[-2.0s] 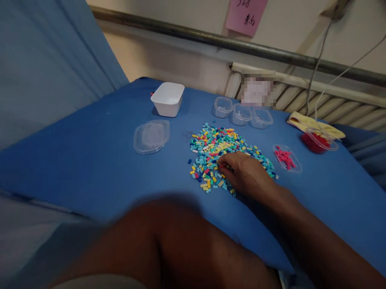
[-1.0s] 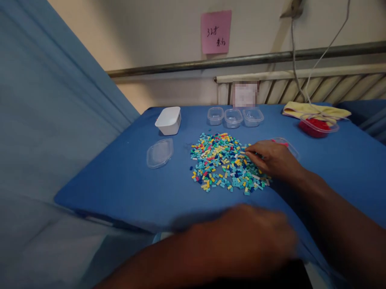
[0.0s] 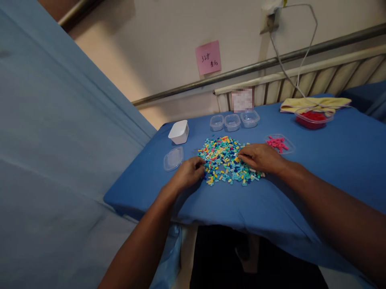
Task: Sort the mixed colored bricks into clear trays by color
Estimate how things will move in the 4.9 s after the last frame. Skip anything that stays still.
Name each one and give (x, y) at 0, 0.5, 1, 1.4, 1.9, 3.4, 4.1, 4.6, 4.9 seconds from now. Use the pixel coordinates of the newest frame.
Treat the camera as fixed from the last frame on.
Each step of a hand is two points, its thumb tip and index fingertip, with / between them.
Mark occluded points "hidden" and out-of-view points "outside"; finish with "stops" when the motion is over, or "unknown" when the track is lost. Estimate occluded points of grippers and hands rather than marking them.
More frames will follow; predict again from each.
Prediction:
small pink brick: (203, 166) (203, 175) (203, 172) (230, 151) (237, 147) hidden hidden hidden hidden
left hand: (204, 169)/(206, 168) (202, 179)/(204, 179) (203, 175)/(203, 175) (233, 151)/(229, 150) (240, 147)/(239, 145) (247, 161)/(241, 148) (232, 196)/(232, 175) (212, 166)/(215, 167) (213, 167)/(215, 169)
right hand: (240, 156)/(240, 158) (240, 158)/(240, 160) (237, 160)/(236, 163) (232, 155)/(226, 150) (240, 146)/(236, 146) (253, 165)/(242, 155) (244, 193)/(229, 177) (254, 159)/(251, 162) (254, 158)/(251, 162)

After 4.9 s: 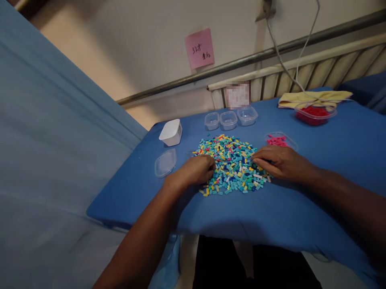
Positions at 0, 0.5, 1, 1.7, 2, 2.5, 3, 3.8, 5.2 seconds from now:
small pink brick: hidden (217, 182) (217, 182) (217, 182) (218, 181) (219, 178) (224, 153) (248, 142) hidden
left hand: (210, 172)/(212, 175) (206, 146)/(210, 144) (215, 156)/(218, 155) (215, 157)/(216, 156) (214, 154)/(214, 154) (215, 155)/(216, 153) (224, 156)/(221, 154) (222, 152)/(223, 150) (210, 162)/(217, 163)
right hand: (256, 162)/(252, 166) (247, 154)/(243, 153) (229, 159)/(228, 163) (235, 162)/(229, 163) (224, 179)/(218, 182) (221, 179)/(217, 180) (223, 157)/(222, 153) (250, 145)/(247, 144) (241, 150)/(234, 149)

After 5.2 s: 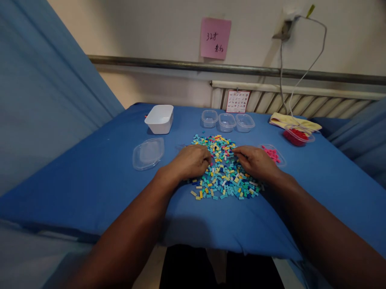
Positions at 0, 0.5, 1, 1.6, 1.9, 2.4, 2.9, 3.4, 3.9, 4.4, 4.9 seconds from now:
few pink bricks: hidden hidden (210, 156) (217, 153) (221, 149) (227, 153) (226, 152) (257, 143) (271, 147) hidden hidden
left hand: (205, 162)/(211, 165) (207, 164)/(214, 166) (207, 159)/(209, 158) (213, 157)/(216, 157) (219, 154)/(220, 153) (225, 155)/(227, 155) (224, 153)/(230, 153) (216, 143)/(220, 139) (189, 131)/(190, 129) (184, 131)/(184, 129) (185, 132)/(185, 130)
right hand: (238, 156)/(230, 152) (232, 157)/(224, 153) (229, 155)/(226, 156) (229, 158)/(226, 159) (230, 155)/(230, 153) (226, 154)/(227, 150) (226, 154)/(227, 150) (254, 144)/(253, 141) (273, 146)/(268, 142) (273, 145)/(268, 142) (247, 150)/(242, 148)

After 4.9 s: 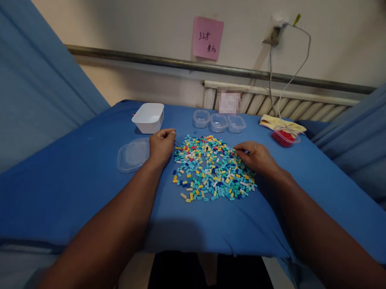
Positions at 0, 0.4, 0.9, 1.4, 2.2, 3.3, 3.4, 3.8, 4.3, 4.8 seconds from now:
right hand: (238, 152)/(234, 150) (236, 153)/(230, 151) (251, 146)/(248, 145) (222, 144)/(218, 145) (228, 152)/(220, 151) (224, 152)/(220, 153) (225, 153)/(221, 155) (224, 154)/(222, 154) (215, 158)/(211, 157) (217, 158)/(211, 159)

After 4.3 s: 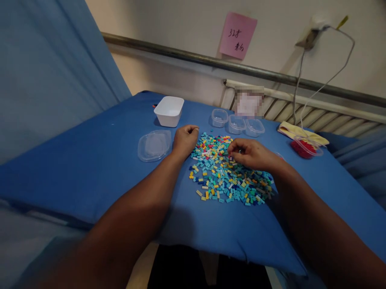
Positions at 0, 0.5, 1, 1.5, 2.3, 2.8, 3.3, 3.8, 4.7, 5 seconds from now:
small pink brick: (232, 154) (231, 155) (231, 157) (237, 154) (232, 151) (262, 148) (273, 155) hidden hidden hidden
left hand: (197, 130)/(199, 130) (197, 130)/(199, 130) (197, 130)/(199, 130) (197, 130)/(199, 129) (237, 150)/(232, 149) (232, 153)/(232, 149) (200, 125)/(199, 129) (200, 127)/(200, 132) stops
right hand: (232, 158)/(228, 156) (233, 158)/(226, 158) (235, 160)/(227, 161) (239, 158)/(234, 160) (229, 156)/(229, 153) (262, 153)/(259, 152) (277, 155)/(274, 157) (234, 147)/(230, 147) (226, 155)/(219, 157) (227, 156)/(220, 158)

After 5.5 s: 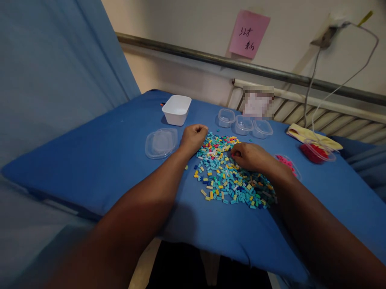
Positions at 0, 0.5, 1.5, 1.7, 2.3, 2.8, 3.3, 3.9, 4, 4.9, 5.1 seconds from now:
right hand: (235, 156)/(232, 158) (234, 158)/(230, 161) (250, 158)/(245, 156) (213, 156)/(206, 150) (219, 160)/(220, 144) (221, 176)/(221, 156) (192, 208)/(195, 173) (207, 194)/(206, 168) (204, 186)/(208, 162) (263, 161)/(259, 161) (261, 162)/(258, 162)

